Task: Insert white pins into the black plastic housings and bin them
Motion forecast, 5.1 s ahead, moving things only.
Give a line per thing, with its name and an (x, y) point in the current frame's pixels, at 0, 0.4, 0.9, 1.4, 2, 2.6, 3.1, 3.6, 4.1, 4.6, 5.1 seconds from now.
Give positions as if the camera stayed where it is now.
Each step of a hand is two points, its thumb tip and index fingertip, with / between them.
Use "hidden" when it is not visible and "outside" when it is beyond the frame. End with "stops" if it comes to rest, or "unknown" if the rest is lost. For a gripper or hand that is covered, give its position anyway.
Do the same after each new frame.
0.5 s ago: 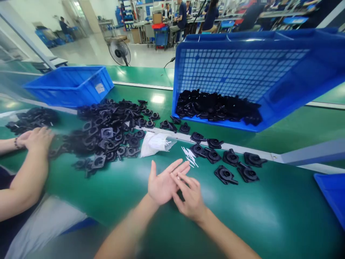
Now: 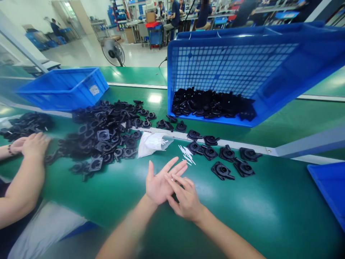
black plastic housing: (195, 148) (195, 148) (195, 148) (196, 149) (180, 184) (165, 161) (160, 153) (157, 157) (160, 160) (172, 167) (178, 170)
left hand: (153, 161)/(178, 158) (155, 161)/(182, 161) (168, 165)/(188, 167) (177, 179)/(183, 170) (187, 190)/(186, 170) (164, 159)/(162, 153) (156, 155)/(160, 150) (155, 156)/(162, 155) (159, 155)/(166, 158) (169, 161)/(178, 167) (175, 163)/(185, 171)
right hand: (170, 195)/(168, 179) (168, 196)/(168, 177) (193, 152)/(198, 141) (199, 148)/(199, 140) (184, 184)/(181, 174) (174, 173)/(170, 167) (171, 179)/(166, 170) (181, 161)/(178, 157) (167, 129)/(166, 131) (168, 127)/(169, 128) (168, 128)/(168, 128)

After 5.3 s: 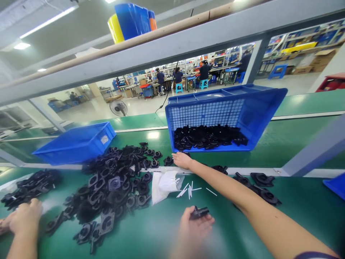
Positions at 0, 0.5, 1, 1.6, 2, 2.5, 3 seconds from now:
black plastic housing: (198, 213) (185, 205) (172, 206) (194, 211) (205, 219) (199, 221) (204, 225)
white pin: (211, 192) (211, 192) (205, 205) (217, 215) (217, 224) (220, 219) (223, 226)
left hand: (193, 205)/(207, 212) (180, 201)/(186, 199) (168, 201)/(172, 198) (186, 202)/(198, 205) (202, 213)/(206, 214) (195, 208)/(209, 215) (198, 210)/(214, 218)
right hand: (176, 162)/(176, 162) (196, 180)/(197, 182) (208, 205)/(210, 208) (219, 221)/(211, 207) (219, 229)/(212, 226) (221, 223)/(216, 220) (222, 226)/(220, 228)

